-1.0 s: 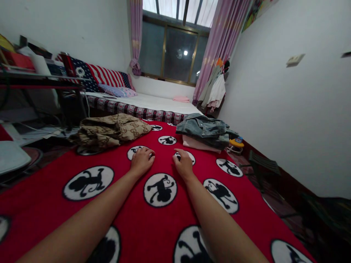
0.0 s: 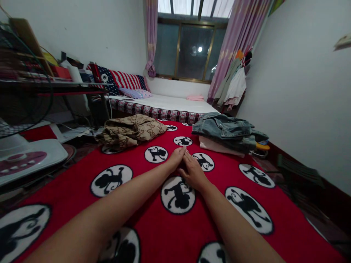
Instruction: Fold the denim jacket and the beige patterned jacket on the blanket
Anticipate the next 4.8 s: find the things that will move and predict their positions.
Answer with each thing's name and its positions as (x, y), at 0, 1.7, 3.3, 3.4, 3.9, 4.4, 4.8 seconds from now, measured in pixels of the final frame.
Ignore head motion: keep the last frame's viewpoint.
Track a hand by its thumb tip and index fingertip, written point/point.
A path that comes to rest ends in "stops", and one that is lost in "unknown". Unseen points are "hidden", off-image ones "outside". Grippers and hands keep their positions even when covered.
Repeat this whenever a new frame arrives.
beige patterned jacket: (133, 131) (158, 167) (149, 164) (149, 165) (149, 165) (154, 167) (149, 164)
left hand: (188, 146)/(188, 153) (152, 149)/(154, 140) (141, 154)/(150, 148) stops
right hand: (180, 168)/(178, 153) (187, 152)/(187, 146) (168, 171)/(181, 153) stops

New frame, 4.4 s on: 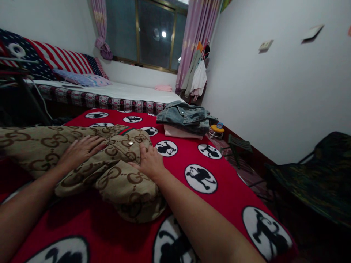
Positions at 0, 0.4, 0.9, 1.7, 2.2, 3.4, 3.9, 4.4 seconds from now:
beige patterned jacket: (104, 162) (102, 161) (107, 162) (107, 162) (106, 162) (109, 161) (140, 110) (121, 142)
right hand: (126, 163)/(142, 143) (128, 162)/(142, 143) (129, 160)/(142, 143) (129, 161)/(142, 143) (129, 161)/(142, 143) (136, 146)/(136, 144) unknown

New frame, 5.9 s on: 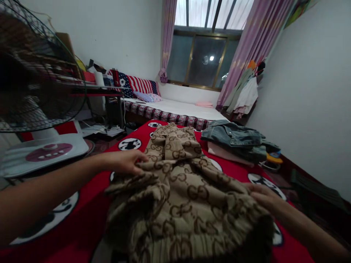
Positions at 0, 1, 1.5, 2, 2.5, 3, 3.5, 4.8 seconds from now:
beige patterned jacket: (181, 186) (180, 186) (182, 185) (173, 184) (176, 185) (177, 184) (169, 186) (170, 170)
left hand: (145, 177)/(146, 171) (185, 166)/(184, 148) (170, 163)/(177, 156) (134, 135)/(132, 134) (177, 172)/(177, 159) (150, 193)/(156, 190) (127, 185)/(120, 189) (189, 165)/(187, 154)
right hand: (242, 195)/(235, 196) (236, 152)/(233, 147) (247, 157)/(263, 155) (273, 151)/(312, 141) (198, 178)/(189, 167) (222, 184)/(217, 177) (220, 194)/(214, 181) (206, 128)/(202, 126)

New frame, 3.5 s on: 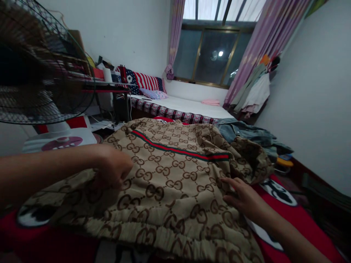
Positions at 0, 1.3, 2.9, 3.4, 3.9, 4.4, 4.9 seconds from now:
beige patterned jacket: (173, 183) (174, 167) (170, 179) (167, 178) (176, 182) (176, 184) (189, 181)
left hand: (132, 179)/(126, 182) (194, 163)/(192, 152) (157, 151)/(160, 150) (121, 130)/(114, 129) (197, 166)/(200, 165) (127, 162)/(125, 157) (179, 165)/(176, 168)
right hand: (225, 194)/(219, 180) (212, 126)/(209, 124) (189, 159)/(188, 154) (189, 159)/(185, 157) (188, 160)/(184, 158) (186, 160)/(183, 154) (200, 141)/(204, 136)

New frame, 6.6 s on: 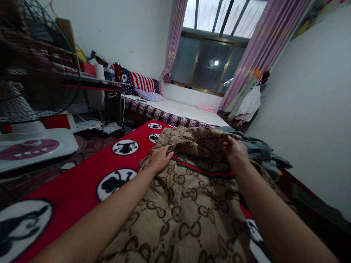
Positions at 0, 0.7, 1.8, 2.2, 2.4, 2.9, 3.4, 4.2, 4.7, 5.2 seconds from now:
beige patterned jacket: (189, 191) (185, 191) (185, 189) (181, 184) (182, 180) (185, 196) (187, 197) (187, 198) (186, 199) (181, 209)
left hand: (172, 152)/(170, 146) (162, 142)/(164, 141) (163, 142)/(163, 141) (172, 147)/(176, 143) (162, 139)/(165, 134) (158, 148)/(159, 142) (157, 149)/(159, 143) (179, 160)/(176, 151) (183, 155)/(185, 139) (182, 169)/(187, 152)
right hand: (228, 137)/(231, 137) (257, 187)/(232, 175) (193, 176)/(187, 175) unknown

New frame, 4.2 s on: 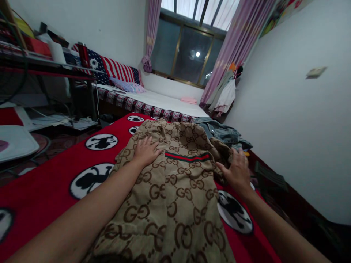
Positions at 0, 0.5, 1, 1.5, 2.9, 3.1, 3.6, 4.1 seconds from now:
beige patterned jacket: (170, 183) (168, 183) (163, 193) (164, 192) (153, 192) (153, 193) (142, 187) (145, 180)
left hand: (161, 150)/(158, 142) (164, 144)/(164, 129) (164, 157)/(168, 142) (161, 156)/(167, 149) (147, 166)/(139, 170) (155, 155)/(167, 149) (132, 110)/(129, 114) (182, 159)/(182, 144)
right hand: (217, 162)/(230, 150) (240, 119)/(234, 118) (203, 174)/(204, 167) (206, 216)/(209, 194) (209, 231)/(210, 198) (210, 230)/(208, 198) (177, 237)/(168, 211) (138, 249)/(134, 212)

